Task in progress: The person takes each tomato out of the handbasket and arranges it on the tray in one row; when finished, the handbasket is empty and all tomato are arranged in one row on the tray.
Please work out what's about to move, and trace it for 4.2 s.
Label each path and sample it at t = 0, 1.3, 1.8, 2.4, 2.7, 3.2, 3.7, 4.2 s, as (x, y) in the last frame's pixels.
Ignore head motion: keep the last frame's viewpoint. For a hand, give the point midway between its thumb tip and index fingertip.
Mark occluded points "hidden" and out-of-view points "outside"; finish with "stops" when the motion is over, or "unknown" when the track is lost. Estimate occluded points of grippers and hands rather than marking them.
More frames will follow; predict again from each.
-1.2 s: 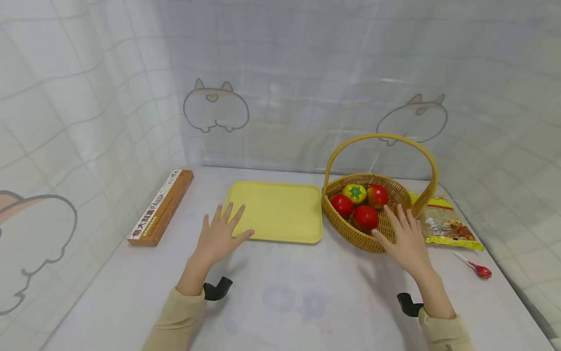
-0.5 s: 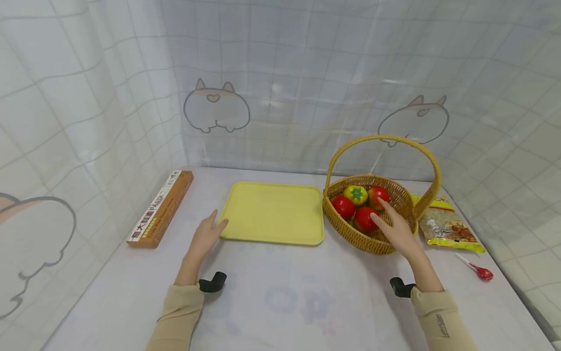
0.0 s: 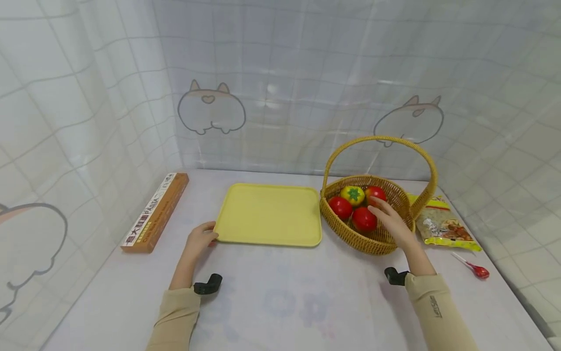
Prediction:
red-yellow toy tomato: (365, 219) (365, 218) (369, 211) (360, 207) (353, 206) (346, 206) (327, 205) (299, 210)
right hand: (365, 202) (356, 216) (362, 211) (354, 203) (350, 202) (341, 203) (321, 202) (293, 208)

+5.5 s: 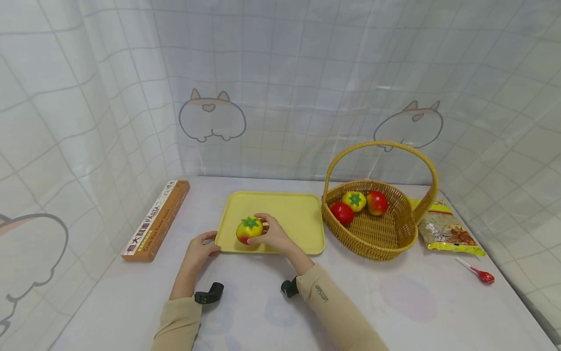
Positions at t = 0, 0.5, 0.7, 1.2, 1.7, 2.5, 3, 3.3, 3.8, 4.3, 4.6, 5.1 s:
red-yellow toy tomato: (250, 231) (237, 233) stops
right hand: (242, 229) (229, 232) (229, 230) (231, 228) (242, 223) (280, 206) (309, 197) (321, 195) (334, 196) (333, 203) (331, 207) (337, 205)

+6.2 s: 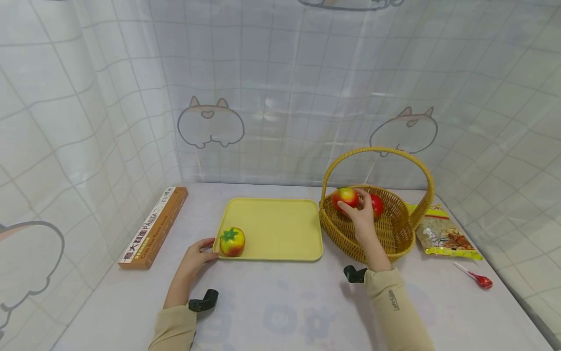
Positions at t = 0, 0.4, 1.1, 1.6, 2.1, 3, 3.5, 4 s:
red-yellow toy tomato: (345, 200) (341, 200) (323, 208) (296, 218) (280, 227) (260, 234) (257, 238) (257, 239)
right hand: (341, 196) (340, 201) (317, 208) (288, 219) (271, 228) (251, 234) (249, 238) (248, 237)

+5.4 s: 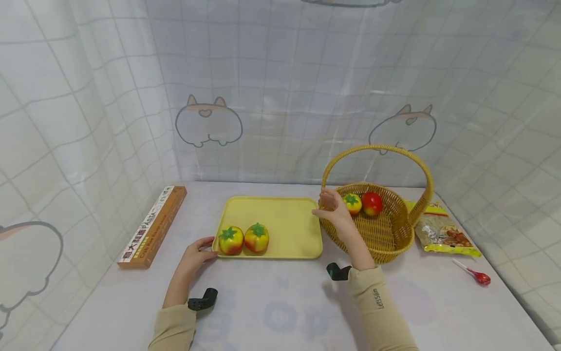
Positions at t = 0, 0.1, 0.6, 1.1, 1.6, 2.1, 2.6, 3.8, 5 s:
red-yellow toy tomato: (352, 204) (352, 204) (352, 204) (352, 204) (352, 204) (352, 204) (352, 204) (349, 205) (349, 192)
right hand: (311, 200) (316, 199) (333, 190) (347, 179) (353, 174) (352, 177) (347, 182) (341, 198) (343, 188)

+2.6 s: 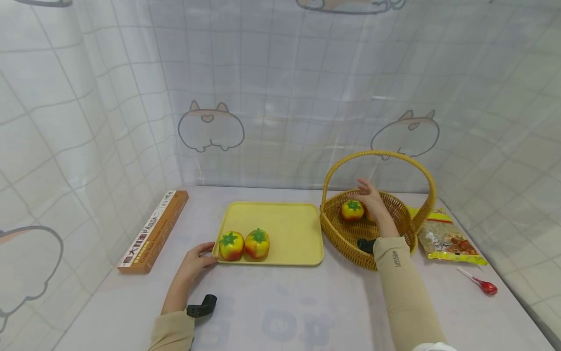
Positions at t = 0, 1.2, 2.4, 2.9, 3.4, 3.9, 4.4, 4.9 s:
red-yellow toy tomato: (352, 211) (351, 211) (351, 198) (353, 192) (351, 194) (340, 199) (322, 209) (301, 225)
right hand: (348, 187) (343, 204) (345, 194) (347, 190) (345, 192) (334, 197) (315, 208) (296, 224)

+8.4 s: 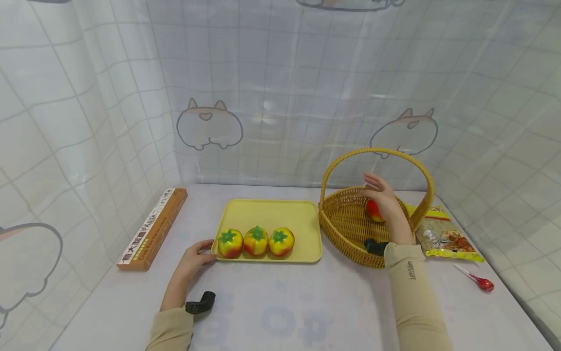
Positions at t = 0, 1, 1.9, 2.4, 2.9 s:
red-yellow toy tomato: (375, 210) (375, 210) (377, 210) (376, 201) (375, 190)
right hand: (357, 182) (369, 189) (364, 203) (368, 197) (368, 186)

